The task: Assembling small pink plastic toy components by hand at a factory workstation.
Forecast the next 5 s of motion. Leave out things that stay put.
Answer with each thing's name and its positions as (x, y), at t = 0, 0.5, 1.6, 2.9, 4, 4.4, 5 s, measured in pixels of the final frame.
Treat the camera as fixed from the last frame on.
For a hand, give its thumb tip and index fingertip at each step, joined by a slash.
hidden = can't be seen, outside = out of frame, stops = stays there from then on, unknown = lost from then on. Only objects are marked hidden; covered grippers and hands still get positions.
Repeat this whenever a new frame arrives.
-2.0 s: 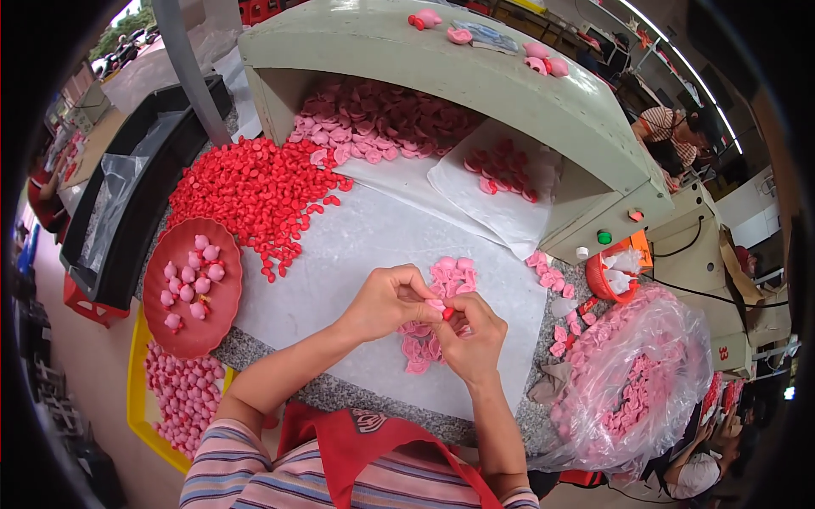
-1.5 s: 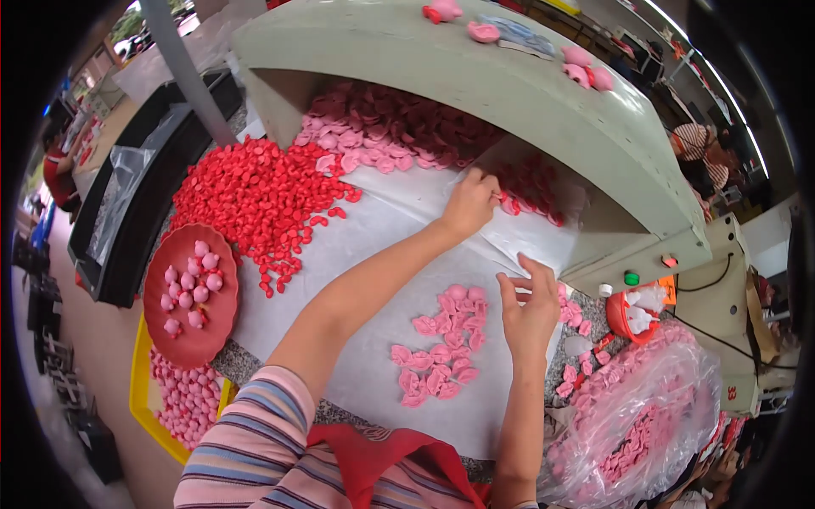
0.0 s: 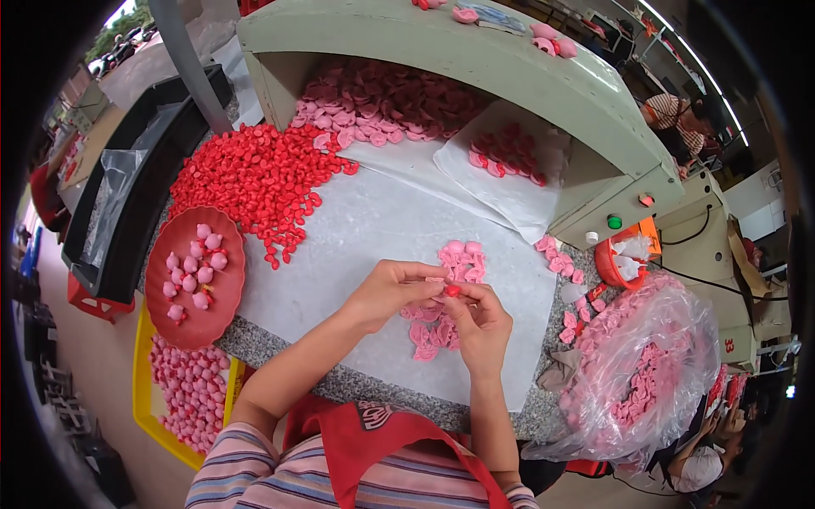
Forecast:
pink plastic shell: (436, 285) (425, 291) (424, 310) (427, 315) (474, 251) hidden hidden
small red plastic piece: (452, 290) (452, 293) (437, 308) (442, 317) (485, 254) hidden hidden
left hand: (436, 288)/(443, 278) (417, 299)/(431, 271) (422, 298)/(434, 293) (426, 327)/(428, 306) (473, 253)/(468, 242) (441, 156)/(450, 148) (428, 335)/(440, 317)
right hand: (451, 299)/(456, 283) (450, 303)/(453, 286) (435, 318)/(438, 306) (425, 336)/(441, 309) (466, 259)/(486, 242) (434, 219)/(437, 201) (381, 196)/(383, 188)

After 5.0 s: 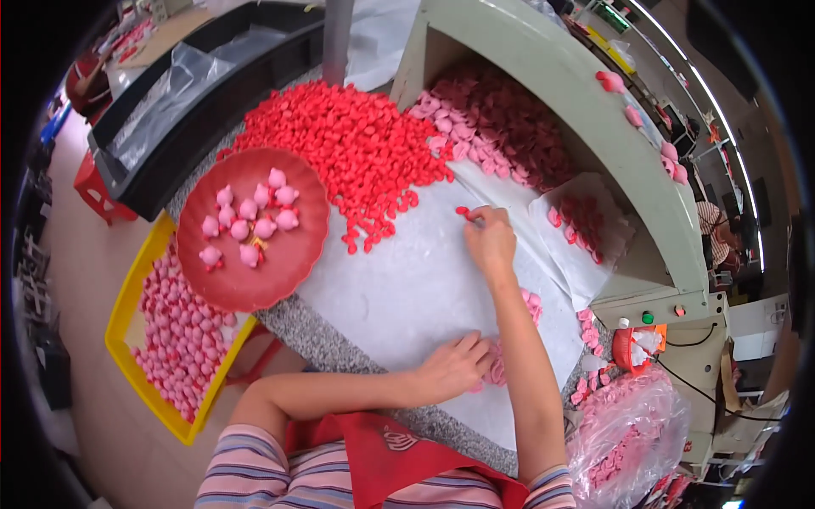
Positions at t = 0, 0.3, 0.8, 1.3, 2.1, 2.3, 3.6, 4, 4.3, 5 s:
pink plastic shell: hidden (440, 336) (496, 335) (532, 347) (540, 350) (546, 356) (526, 368) (533, 369) (529, 366) (591, 319)
small red plastic piece: (463, 211) (479, 246) (516, 342) (538, 359) (550, 359) (556, 358) (534, 377) (542, 374) (535, 373) (596, 324)
left hand: (473, 368)/(490, 356) (453, 337)/(460, 320) (463, 332)/(481, 313) (482, 353)/(502, 332) (489, 351)/(510, 331) (487, 351)/(512, 340) (494, 369)/(515, 350) (488, 368)/(499, 351) (487, 360)/(494, 347) (563, 312)/(568, 307)
right hand: (470, 224)/(474, 217) (466, 211)/(466, 198) (494, 352)/(501, 328) (495, 365)/(501, 345) (504, 361)/(511, 346) (513, 359)/(521, 343) (495, 374)/(508, 361) (492, 362)/(508, 356) (490, 361)/(505, 355) (557, 317)/(579, 308)

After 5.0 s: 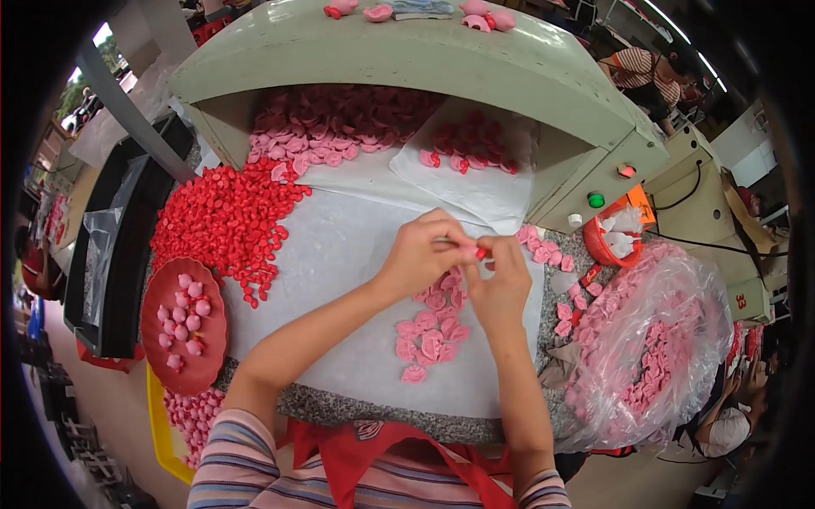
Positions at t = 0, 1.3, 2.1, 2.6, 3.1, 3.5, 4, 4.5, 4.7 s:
pink plastic shell: (471, 251) hidden hidden (491, 174) stops
small red plastic piece: (481, 253) hidden hidden (496, 178) stops
pink plastic shell: hidden hidden (357, 328) (355, 352) (364, 352) (387, 368) (373, 350) (394, 344) (447, 291)
small red plastic piece: hidden hidden (399, 327) (365, 346) (375, 349) (398, 370) (384, 350) (404, 344) (457, 294)
left hand: (466, 252)/(468, 244) (404, 286)/(409, 275) (351, 345)/(348, 308) (348, 365)/(354, 339) (354, 359)/(358, 342) (378, 380)/(381, 364) (366, 355)/(368, 343) (395, 345)/(387, 339) (443, 292)/(437, 285)
right hand: (465, 260)/(482, 238) (452, 230)/(447, 220) (395, 343)/(394, 321) (368, 360)/(367, 341) (367, 371)/(368, 349) (382, 387)/(389, 364) (366, 368)/(384, 352) (391, 344)/(403, 337) (437, 300)/(455, 282)

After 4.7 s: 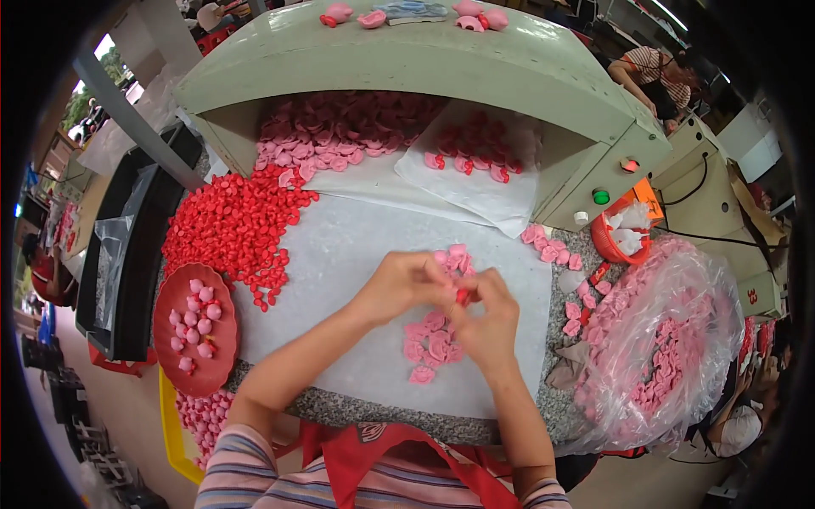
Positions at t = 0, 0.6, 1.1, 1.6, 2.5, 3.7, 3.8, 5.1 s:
pink plastic shell: (452, 293) (485, 181) stops
small red plastic piece: (462, 295) (491, 186) stops
pink plastic shell: hidden hidden hidden hidden (400, 345) (399, 354) (398, 354) (451, 175)
small red plastic piece: hidden hidden (371, 223) (460, 334) (420, 350) (411, 358) (411, 358) (458, 178)
left hand: (447, 294)/(441, 287) (415, 326)/(417, 304) (360, 348)/(362, 333) (433, 316)/(433, 296) (391, 355)/(401, 322) (399, 361)/(400, 344) (398, 360)/(400, 343) (408, 190)/(415, 174)
right hand: (442, 301)/(460, 284) (321, 245)/(319, 231) (380, 221)/(375, 216) (459, 340)/(457, 321) (419, 361)/(421, 336) (398, 366)/(414, 350) (397, 364)/(414, 349) (421, 278)/(429, 261)

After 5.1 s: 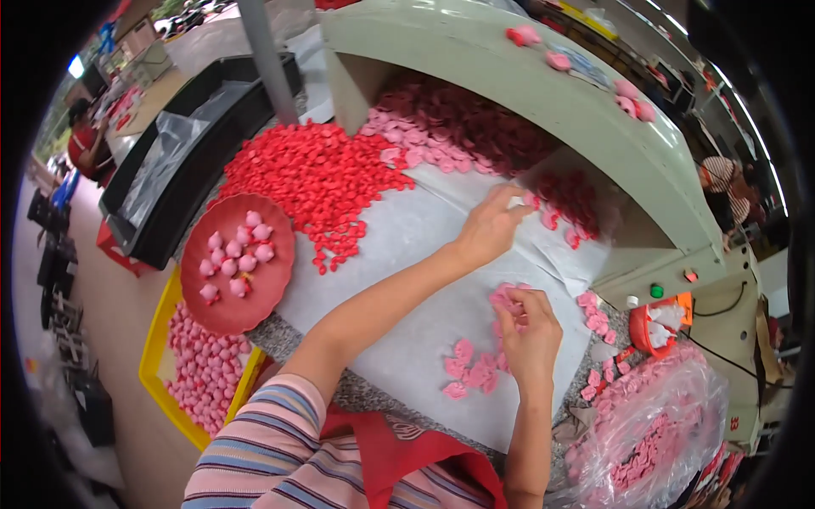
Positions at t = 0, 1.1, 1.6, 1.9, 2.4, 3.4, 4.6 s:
pink plastic shell: hidden hidden (466, 346) (459, 351) (465, 368) (475, 354) (531, 212)
small red plastic piece: hidden (498, 360) (473, 351) (470, 358) (475, 371) (485, 360) (537, 216)
left hand: (506, 218)/(518, 206) (464, 351)/(464, 340) (462, 350)/(475, 334) (458, 364)/(461, 345) (456, 369)/(462, 356) (468, 358)/(471, 345) (494, 214)/(501, 206)
right hand: (497, 303)/(510, 290) (491, 368)/(495, 345) (473, 359)/(477, 346) (466, 366)/(471, 354) (458, 382)/(473, 363) (466, 358)/(486, 353) (475, 296)/(477, 286)

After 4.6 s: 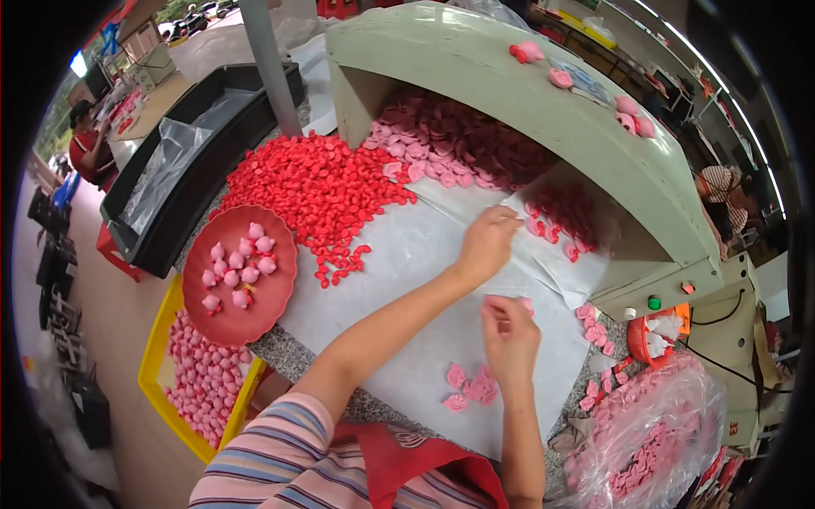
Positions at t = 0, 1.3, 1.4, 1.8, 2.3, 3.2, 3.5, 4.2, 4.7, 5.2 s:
pink plastic shell: hidden (467, 334) (461, 335) (464, 347) (459, 353) (470, 378) (469, 381) (509, 346) (523, 208) (527, 215)
small red plastic piece: hidden (522, 333) (522, 334) (495, 355) (472, 357) (481, 383) (479, 384) (513, 353) (527, 280) (534, 218)
left hand: (503, 228)/(511, 221) (457, 325)/(463, 312) (448, 326)/(459, 310) (448, 346)/(464, 324) (450, 356)/(464, 331) (464, 379)/(466, 366) (460, 381)/(462, 369) (493, 344)/(495, 332) (511, 219)/(520, 209) (321, 293)/(322, 275)
right hand: (483, 310)/(486, 300) (519, 339)/(527, 328) (521, 340)/(529, 330) (486, 358)/(495, 337) (471, 364)/(473, 342) (457, 391)/(473, 377) (458, 380)/(475, 374) (493, 343)/(507, 342) (508, 282)/(519, 266) (363, 276)/(369, 254)

